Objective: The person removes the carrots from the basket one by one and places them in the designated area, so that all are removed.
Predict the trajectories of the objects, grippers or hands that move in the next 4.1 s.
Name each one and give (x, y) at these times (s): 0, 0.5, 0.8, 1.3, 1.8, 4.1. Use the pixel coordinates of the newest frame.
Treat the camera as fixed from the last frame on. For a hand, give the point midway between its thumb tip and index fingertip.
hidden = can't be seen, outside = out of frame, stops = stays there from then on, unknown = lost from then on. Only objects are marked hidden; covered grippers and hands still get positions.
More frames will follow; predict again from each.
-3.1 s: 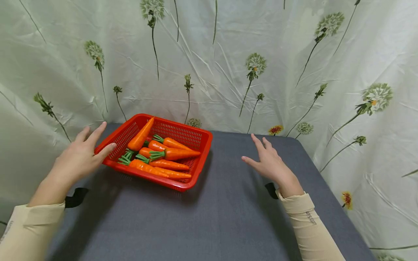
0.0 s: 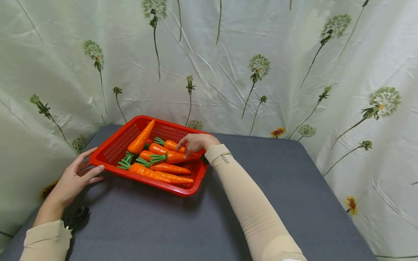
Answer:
orange toy carrot with green top: (179, 157) (178, 158) (177, 158) (175, 155) (176, 148) (211, 128)
right hand: (177, 155) (174, 156) (171, 157) (168, 154) (169, 147) (207, 122)

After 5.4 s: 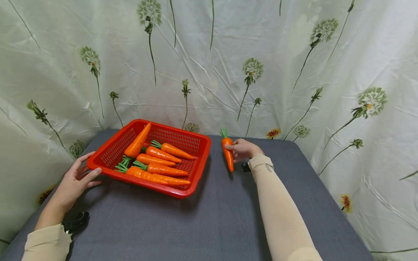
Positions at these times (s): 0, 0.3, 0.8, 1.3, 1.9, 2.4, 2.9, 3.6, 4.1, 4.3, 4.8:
orange toy carrot with green top: (228, 152) (228, 157) (227, 162) (226, 163) (225, 163) (224, 164) stops
right hand: (225, 150) (226, 155) (225, 158) (224, 159) (224, 160) (223, 161) (223, 161) (225, 157) (224, 145) (220, 140) (207, 132)

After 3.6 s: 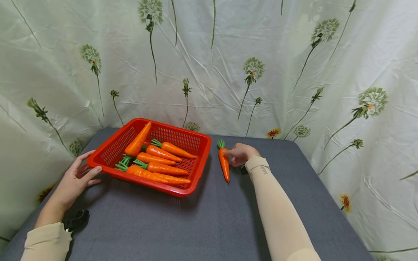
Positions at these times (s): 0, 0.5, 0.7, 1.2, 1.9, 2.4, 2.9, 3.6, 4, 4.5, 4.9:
orange toy carrot with green top: (138, 142) (138, 142) (138, 142) (138, 142) (138, 142) (138, 142) (137, 141) (139, 145) (141, 148) stops
right hand: (225, 156) (224, 144) (220, 139) (207, 131) (180, 127) (157, 129) (141, 135) (140, 140) (145, 144) stops

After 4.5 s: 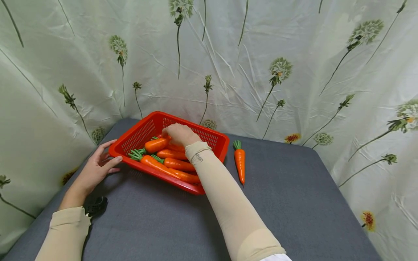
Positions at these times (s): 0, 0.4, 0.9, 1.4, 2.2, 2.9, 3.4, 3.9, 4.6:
orange toy carrot with green top: (160, 144) (163, 143) (167, 142) (176, 141) (191, 134) (202, 129) (216, 131) (233, 137) (252, 147)
right hand: (163, 140) (166, 141) (172, 140) (181, 140) (195, 135) (206, 133) (219, 138) (233, 144) (250, 151)

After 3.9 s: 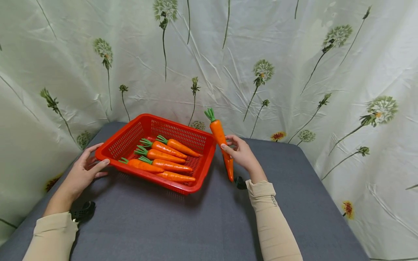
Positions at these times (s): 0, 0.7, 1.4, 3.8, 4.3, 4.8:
orange toy carrot with green top: (220, 136) (239, 145) (242, 157) (238, 160) stops
right hand: (220, 143) (237, 149) (241, 161) (241, 151) (220, 138) (192, 140)

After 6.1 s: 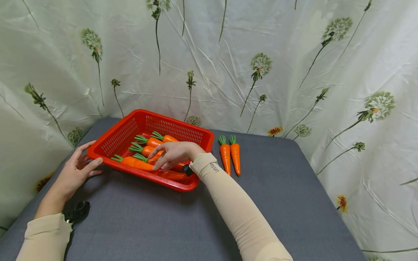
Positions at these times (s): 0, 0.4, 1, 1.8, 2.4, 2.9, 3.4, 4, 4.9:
orange toy carrot with green top: (137, 164) (137, 163) (137, 162) (140, 161) (149, 162) (155, 162) (158, 162) (163, 153) (178, 138)
right hand: (148, 165) (148, 165) (142, 165) (147, 161) (155, 163) (161, 164) (163, 165) (167, 158) (181, 144)

